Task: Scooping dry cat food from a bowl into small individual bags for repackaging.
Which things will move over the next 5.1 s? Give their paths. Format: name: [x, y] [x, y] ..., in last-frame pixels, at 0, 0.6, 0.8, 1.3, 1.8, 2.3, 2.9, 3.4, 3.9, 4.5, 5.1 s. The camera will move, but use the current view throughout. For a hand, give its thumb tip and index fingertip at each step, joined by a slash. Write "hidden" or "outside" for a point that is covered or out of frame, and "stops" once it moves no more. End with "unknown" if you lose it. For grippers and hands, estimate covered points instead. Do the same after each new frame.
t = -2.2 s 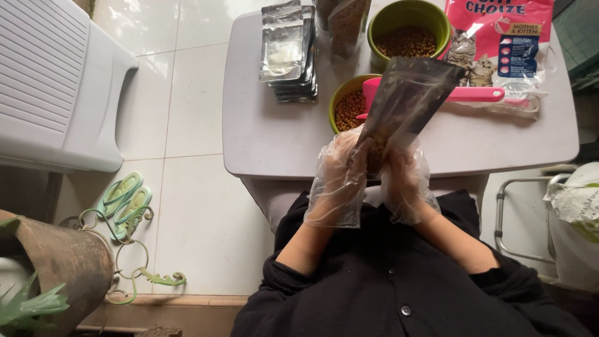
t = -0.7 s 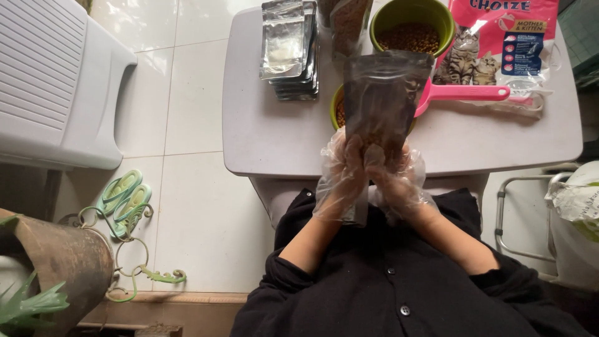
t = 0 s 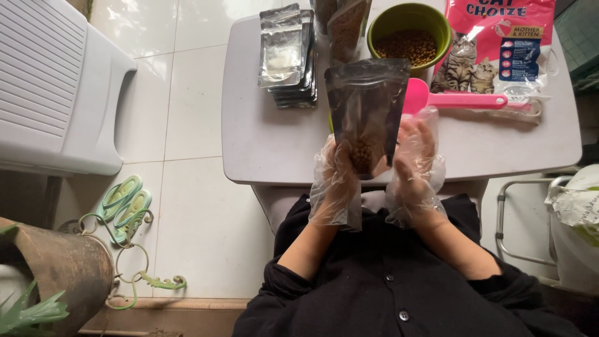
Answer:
clear and foil zip pouch: [368, 117] [381, 121] [379, 125] [397, 127] [368, 160] [320, 136] [318, 115] [328, 113] [356, 89] [367, 101] [332, 117]
pink plastic scoop: [423, 98] [423, 98] [423, 98] [423, 98] [423, 98] [423, 98] [416, 98] [409, 89] [422, 97] [415, 115] [431, 83]
left hand: [351, 142]/[355, 139] [361, 142]/[368, 145] [364, 138]/[370, 142] [350, 146]/[355, 127] [333, 173]/[369, 120] [320, 163]/[330, 103] [324, 119]/[327, 97] [335, 115]/[339, 91] [372, 93]/[369, 71] [379, 112]/[373, 80] [349, 131]/[334, 94]
right hand: [402, 165]/[425, 125] [398, 166]/[432, 135] [397, 158]/[413, 138] [416, 151]/[411, 138] [390, 167]/[389, 170] [394, 164]/[386, 160] [484, 92]/[470, 98] [455, 84]/[463, 76] [465, 76]/[447, 92] [450, 97]/[439, 106] [486, 68]/[463, 74]

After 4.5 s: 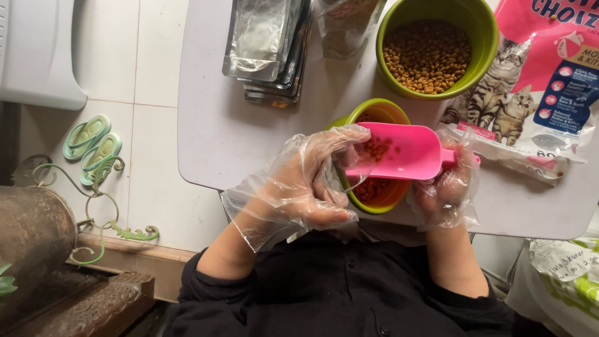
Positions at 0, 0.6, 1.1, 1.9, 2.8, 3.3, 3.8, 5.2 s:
clear and foil zip pouch: [337, 178] [295, 165] [315, 183] [316, 176] [324, 180] [323, 185] [325, 183] [268, 202]
pink plastic scoop: [412, 153] [439, 145] [456, 166] [457, 173] [459, 162] [462, 162] [461, 173] [398, 173]
left hand: [345, 211]/[357, 136] [313, 191]/[304, 131] [326, 203]/[315, 145] [319, 194]/[320, 148] [320, 199]/[323, 150] [320, 203]/[325, 157] [320, 201]/[324, 153] [290, 217]/[272, 165]
right hand: [462, 141]/[444, 149] [520, 152]/[485, 147] [538, 171]/[511, 163] [552, 164]/[525, 164] [545, 147]/[526, 173] [545, 159]/[546, 169] [549, 153]/[547, 179] [430, 158]/[435, 157]

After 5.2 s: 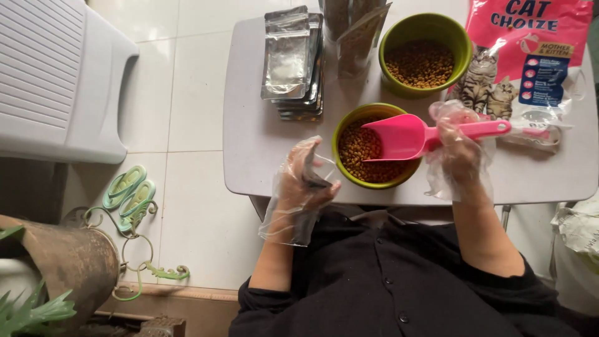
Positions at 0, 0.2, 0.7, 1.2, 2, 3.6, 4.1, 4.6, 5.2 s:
clear and foil zip pouch: [318, 173] [303, 195] [343, 207] [360, 185] [374, 155] [382, 169] [348, 147] [358, 152] [330, 156]
left hand: [337, 184]/[320, 142] [325, 213]/[307, 154] [294, 223]/[373, 169] [318, 199]/[340, 144] [406, 205]/[396, 171] [404, 201]/[389, 165] [392, 202]/[372, 174] [395, 218]/[382, 167] [398, 208]/[386, 175]
right hand: [442, 121]/[445, 120] [456, 165]/[452, 145] [386, 210]/[370, 212] [352, 243]/[360, 206] [414, 197]/[410, 188] [380, 214]/[392, 156] [394, 216]/[415, 161] [381, 220]/[408, 161] [371, 231]/[408, 172]

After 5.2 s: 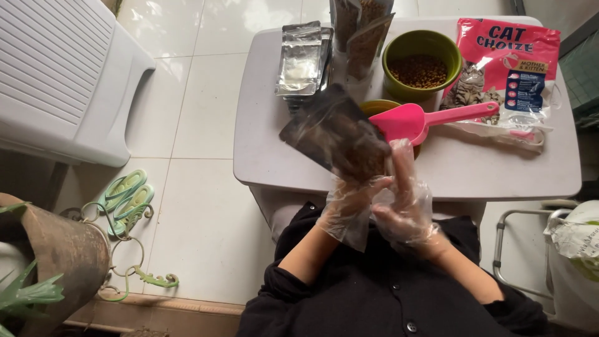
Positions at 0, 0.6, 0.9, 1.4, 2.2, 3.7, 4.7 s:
clear and foil zip pouch: [339, 136] [335, 145] [338, 141] [370, 144] [372, 170] [378, 153] [358, 164]
left hand: [400, 184]/[388, 157] [394, 178]/[378, 155] [402, 172]/[391, 155] [393, 174]/[376, 147] [356, 164]/[357, 158] [353, 161]/[335, 139] [381, 166]/[362, 148]
right hand: [375, 205]/[410, 147] [371, 221]/[386, 166] [374, 221]/[391, 155] [406, 186]/[436, 143] [408, 179]/[412, 157] [400, 193]/[392, 156] [369, 204]/[356, 169]

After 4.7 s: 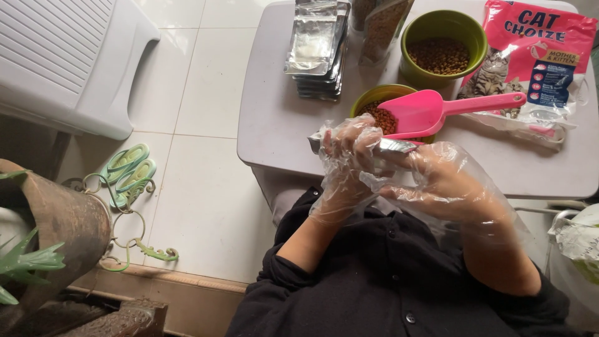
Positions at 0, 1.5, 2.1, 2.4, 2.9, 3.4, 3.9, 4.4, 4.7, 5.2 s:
clear and foil zip pouch: [373, 150] [369, 139] [397, 139] [399, 140] [405, 146] [404, 143] [383, 156] [383, 154] [371, 136] [355, 128]
left hand: [396, 154]/[377, 133] [379, 147]/[352, 132] [374, 157]/[342, 113] [378, 151]/[352, 120] [375, 152]/[358, 123] [377, 155]/[367, 120] [409, 160]/[404, 131] [386, 161]/[375, 129] [372, 159]/[353, 118] [354, 143]/[344, 109]
right hand: [382, 193]/[370, 155] [393, 204]/[379, 158] [436, 172]/[426, 125] [438, 168]/[423, 125] [438, 187]/[404, 145] [425, 183]/[405, 132] [398, 196]/[385, 157] [420, 185]/[411, 142] [437, 147]/[447, 124] [479, 118]/[480, 103]

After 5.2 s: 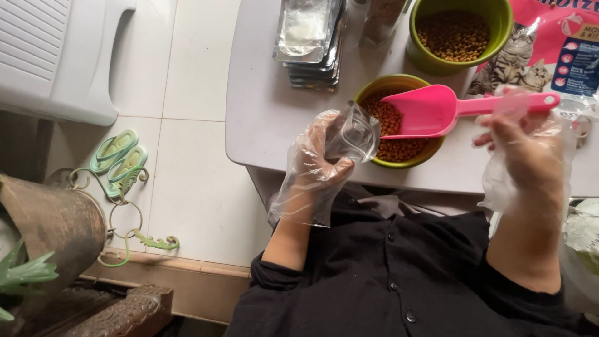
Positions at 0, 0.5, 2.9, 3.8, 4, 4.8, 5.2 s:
clear and foil zip pouch: [353, 136] [369, 118] [385, 121] [344, 142] [336, 151] [345, 138] [406, 134]
pink plastic scoop: [449, 110] [432, 101] [522, 123] [452, 103] [448, 103] [478, 150] [478, 150]
left hand: [351, 154]/[340, 113] [372, 122]/[372, 103] [380, 133]/[381, 109] [351, 160]/[344, 114] [344, 178]/[337, 123] [377, 162]/[337, 112] [390, 170]/[351, 111]
right hand: [496, 122]/[497, 98] [475, 97]/[469, 99] [584, 94]/[584, 132] [500, 90]/[485, 96] [484, 95]/[479, 96] [375, 189]/[405, 159] [414, 161]/[405, 160]

